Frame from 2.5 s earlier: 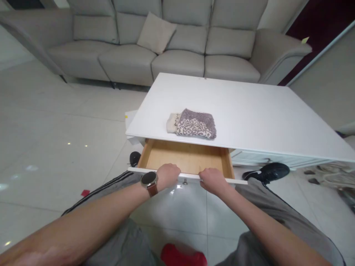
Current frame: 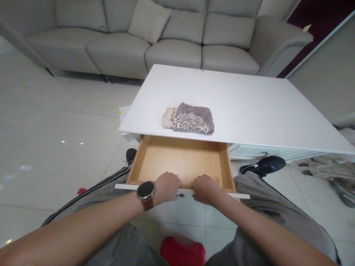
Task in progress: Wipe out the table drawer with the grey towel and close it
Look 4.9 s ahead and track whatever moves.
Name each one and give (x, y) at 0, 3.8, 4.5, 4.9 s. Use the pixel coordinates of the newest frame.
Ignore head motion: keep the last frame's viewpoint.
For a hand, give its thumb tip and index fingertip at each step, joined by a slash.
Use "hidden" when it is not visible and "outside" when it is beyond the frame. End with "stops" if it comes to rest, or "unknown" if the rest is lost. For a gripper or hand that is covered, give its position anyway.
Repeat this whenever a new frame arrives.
left hand: (177, 196)/(175, 189) (169, 206)/(177, 187) (169, 209)/(169, 199) (175, 204)/(177, 178)
right hand: (195, 194)/(197, 190) (186, 213)/(177, 189) (188, 213)/(183, 200) (180, 204)/(177, 183)

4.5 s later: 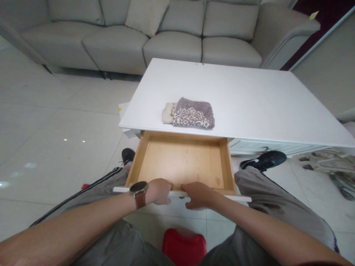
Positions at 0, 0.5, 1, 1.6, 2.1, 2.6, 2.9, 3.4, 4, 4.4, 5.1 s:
grey patterned towel: (189, 114) (189, 114) (189, 114) (189, 114) (189, 114) (189, 114) (189, 114) (180, 110) (166, 148) (204, 148) (168, 146)
left hand: (170, 202)/(170, 193) (176, 198)/(178, 172) (174, 202)/(166, 194) (177, 202)/(176, 181) (174, 202)/(179, 178) (173, 200)/(174, 190) (174, 207)/(180, 191) (170, 210)/(179, 190) (171, 211)/(178, 194) (173, 209)/(179, 194) (176, 202)/(181, 194)
right hand: (189, 206)/(184, 193) (181, 197)/(178, 177) (184, 204)/(184, 194) (182, 204)/(179, 178) (187, 202)/(178, 176) (188, 177)/(182, 162) (194, 140)/(188, 126) (178, 118)/(174, 109) (170, 153)/(164, 151) (203, 154)/(201, 146) (163, 144)/(168, 137)

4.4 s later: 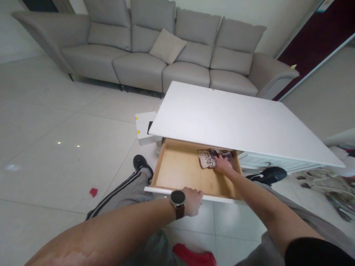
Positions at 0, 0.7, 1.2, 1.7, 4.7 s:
grey patterned towel: (215, 159) (184, 155) (180, 150) (219, 156) (172, 149)
left hand: (196, 212)/(200, 199) (198, 205)/(200, 199) (197, 199)/(200, 198) (199, 197)/(199, 195) (202, 198)/(202, 198)
right hand: (214, 165)/(212, 158) (180, 152)/(183, 147) (182, 153)/(177, 151) (222, 159)/(216, 155) (175, 153)/(171, 151)

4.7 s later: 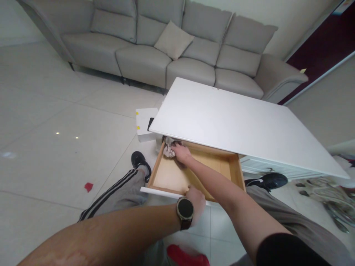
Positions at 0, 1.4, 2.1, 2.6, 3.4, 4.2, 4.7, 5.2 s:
grey patterned towel: (172, 148) (214, 169) (238, 146) (233, 167) (229, 186) (202, 171) (206, 165) (215, 164)
right hand: (175, 152)/(171, 149) (222, 168)/(213, 160) (246, 163)/(241, 151) (233, 171)/(229, 170) (222, 190)/(222, 188) (208, 185)/(203, 174) (207, 175)/(204, 161) (213, 174)/(214, 159)

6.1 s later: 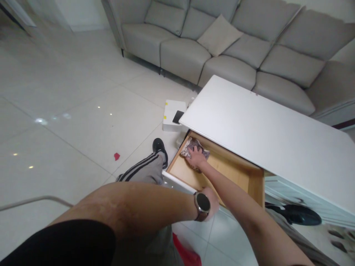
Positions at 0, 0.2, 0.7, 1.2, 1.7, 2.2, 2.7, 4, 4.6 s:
grey patterned towel: (194, 152) (191, 156) (238, 179) (229, 193) (186, 168) (215, 166) (234, 170) (195, 165) (234, 187)
left hand: (211, 206)/(214, 206) (212, 205)/(212, 206) (211, 204)/(209, 206) (213, 205)/(210, 208) (209, 202)/(209, 201) (216, 205)/(213, 206) (215, 205)/(211, 207) stops
right hand: (187, 158)/(189, 147) (188, 167)/(185, 156) (236, 187)/(236, 174) (233, 205)/(226, 191) (181, 174)/(179, 164) (212, 168)/(214, 160) (228, 181)/(233, 169) (193, 177)/(191, 161) (233, 203)/(231, 179)

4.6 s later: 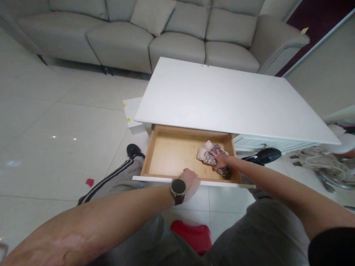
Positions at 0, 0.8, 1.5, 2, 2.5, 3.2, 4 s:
grey patterned towel: (214, 158) (185, 164) (167, 146) (193, 143) (210, 150) (210, 154) (211, 145)
right hand: (216, 172)/(210, 152) (194, 173)/(182, 164) (168, 154)/(160, 148) (196, 153)/(192, 141) (212, 161)/(208, 146) (213, 166)/(206, 150) (214, 154)/(206, 142)

